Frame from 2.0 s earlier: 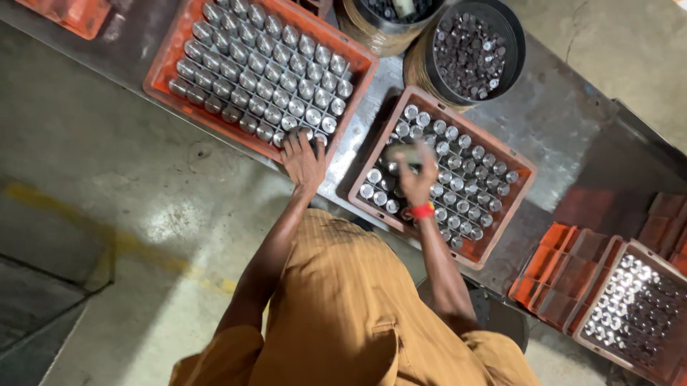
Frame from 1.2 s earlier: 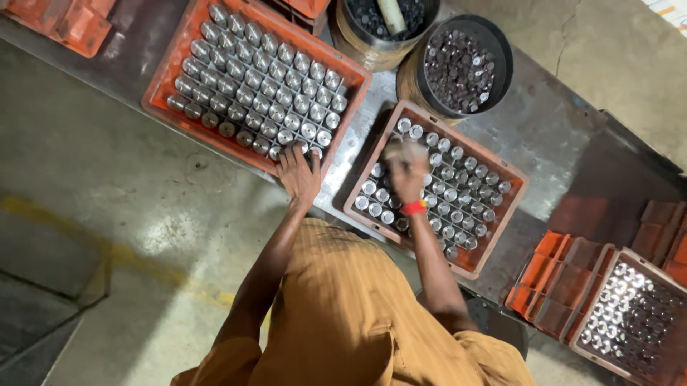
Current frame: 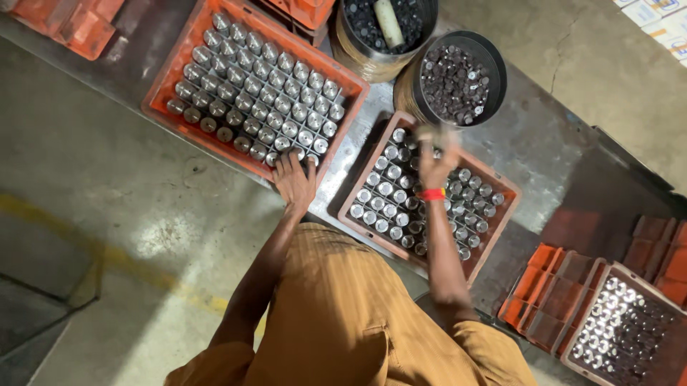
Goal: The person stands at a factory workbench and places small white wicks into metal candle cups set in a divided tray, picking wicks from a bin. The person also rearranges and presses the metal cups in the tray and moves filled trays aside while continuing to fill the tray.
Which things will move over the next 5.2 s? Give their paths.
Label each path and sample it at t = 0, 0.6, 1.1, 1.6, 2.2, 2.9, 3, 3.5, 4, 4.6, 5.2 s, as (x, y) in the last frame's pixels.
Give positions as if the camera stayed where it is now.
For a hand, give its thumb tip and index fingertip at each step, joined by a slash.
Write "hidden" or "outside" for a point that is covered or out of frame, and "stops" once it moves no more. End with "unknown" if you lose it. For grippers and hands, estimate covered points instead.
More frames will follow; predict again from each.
off-white cylindrical pressing tool: (434, 134) (450, 144) (467, 158) (451, 156) (447, 170) (430, 195) (405, 197) (416, 213) (419, 225) (427, 234) (436, 244)
left hand: (311, 158)/(297, 152) (309, 158)/(295, 152) (307, 156)/(290, 148) (307, 159)/(290, 151) (305, 157)/(284, 149) (308, 157)/(286, 148) stops
right hand: (425, 134)/(447, 118) (441, 144)/(464, 128) (453, 160)/(479, 151) (447, 154)/(471, 142) (440, 168)/(464, 155) (419, 197)/(438, 188) (401, 199)/(413, 187) (404, 215)/(419, 207) (408, 229)/(427, 222) (418, 238)/(436, 233) (427, 246)/(450, 243)

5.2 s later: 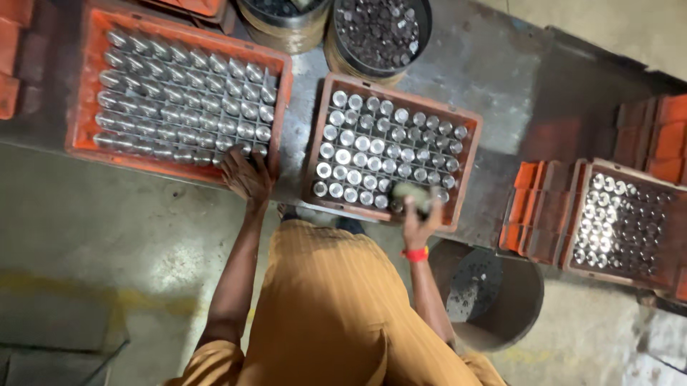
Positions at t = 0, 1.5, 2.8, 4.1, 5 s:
off-white cylindrical pressing tool: (413, 196) (409, 146) (447, 105) (468, 122) (494, 138)
left hand: (256, 149)/(242, 150) (246, 144)/(233, 152) (244, 143)/(227, 146) (240, 145)/(222, 146) (239, 144)/(222, 146)
right hand: (405, 201)/(427, 192) (404, 149)/(420, 132) (432, 107)/(458, 90) (456, 123)/(479, 105) (482, 139)/(512, 128)

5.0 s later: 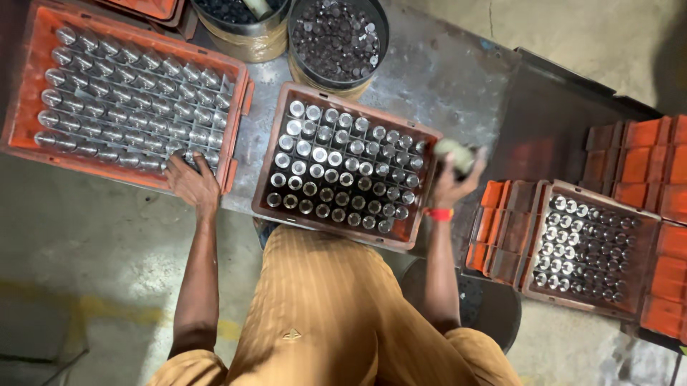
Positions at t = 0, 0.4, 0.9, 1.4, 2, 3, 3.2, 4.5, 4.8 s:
off-white cylindrical pressing tool: (455, 155) (417, 138) (441, 175) (406, 193) (422, 197) (409, 228) (398, 214) (378, 180) (383, 166)
right hand: (444, 155)/(473, 145) (423, 135)/(444, 119) (431, 176)/(455, 169) (406, 196)/(424, 184) (423, 200)/(436, 189) (403, 232)/(420, 229) (405, 218)/(410, 212) (374, 185)/(386, 174) (379, 170)/(394, 154)

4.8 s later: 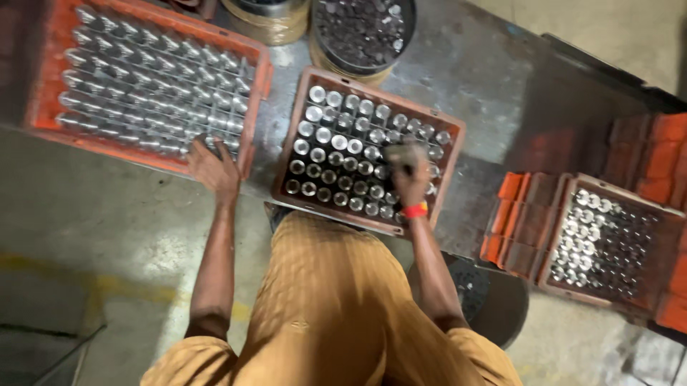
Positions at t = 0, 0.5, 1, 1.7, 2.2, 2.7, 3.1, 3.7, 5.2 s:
off-white cylindrical pressing tool: (401, 154) (408, 175) (440, 141) (413, 147) (400, 120) (367, 135) (367, 121) (371, 205) (411, 167)
left hand: (216, 134)/(202, 139) (217, 135)/(201, 135) (218, 133)/(202, 133) (220, 137)/(203, 138) (221, 135)/(205, 136) (227, 137)/(211, 137) (232, 137)/(212, 135) (236, 139)/(215, 136) (306, 116)/(287, 122)
right hand: (397, 158)/(414, 143) (411, 175)/(430, 160) (429, 140)/(454, 127) (406, 152)/(424, 142) (394, 120)/(414, 104) (360, 140)/(376, 121) (360, 123)/(377, 105) (364, 209)/(381, 196) (404, 172)/(422, 159)

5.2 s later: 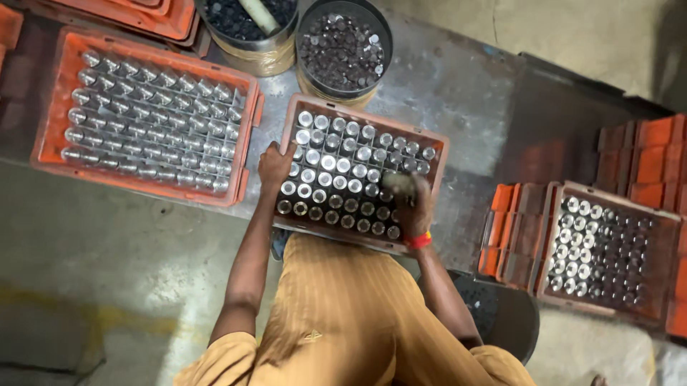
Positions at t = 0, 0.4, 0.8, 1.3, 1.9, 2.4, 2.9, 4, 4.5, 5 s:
faded pinkish-brown tray of metal cups: (357, 175) (359, 173) (358, 175) (362, 177) (344, 182) (342, 228) (476, 236) (658, 260) (658, 260) hidden
off-white cylindrical pressing tool: (400, 184) (397, 146) (384, 80) (341, 60) stops
left hand: (298, 140)/(281, 148) (298, 139)/(281, 148) (296, 142)/(280, 143) (302, 152)/(283, 154) (289, 152)/(285, 152) (282, 197)/(277, 201) (391, 217)/(383, 212) (581, 249)/(566, 248) (346, 208)/(358, 211) (216, 218)/(217, 214)
right hand: (395, 189)/(411, 176) (390, 152)/(406, 132) (375, 83)/(408, 61) (387, 126)/(399, 116) (417, 181)/(422, 191) (412, 239)/(417, 242) (577, 254)/(567, 258) (622, 212)/(636, 210) (424, 210)/(426, 201) (316, 192)/(314, 181)

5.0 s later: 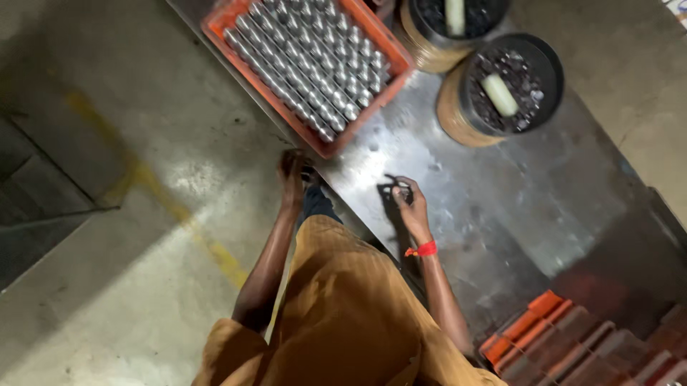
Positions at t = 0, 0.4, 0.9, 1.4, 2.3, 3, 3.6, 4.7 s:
orange tray of metal cups: (308, 59) (312, 56) (312, 64) (359, 131) (371, 128) (371, 128) (370, 134) (397, 150)
round bin of brownish discs: (505, 89) (505, 89) (505, 89) (505, 89) (505, 89) (550, 94) stops
round bin of black discs: (451, 19) (451, 19) (451, 19) (451, 19) (451, 19) (482, 31) stops
left hand: (301, 157)/(303, 153) (248, 105)/(251, 105) (266, 95)/(266, 96) (288, 103)/(283, 84) (363, 71)/(370, 45) (469, 76)/(473, 71) (316, 69)/(311, 64) (355, 98)/(348, 94)
right hand: (393, 189)/(396, 179) (367, 113)/(381, 120) (362, 132)/(362, 133) (408, 185)/(409, 180) (459, 104)/(488, 108) (505, 115)/(510, 121) (429, 174)/(430, 185) (480, 68)/(503, 66)

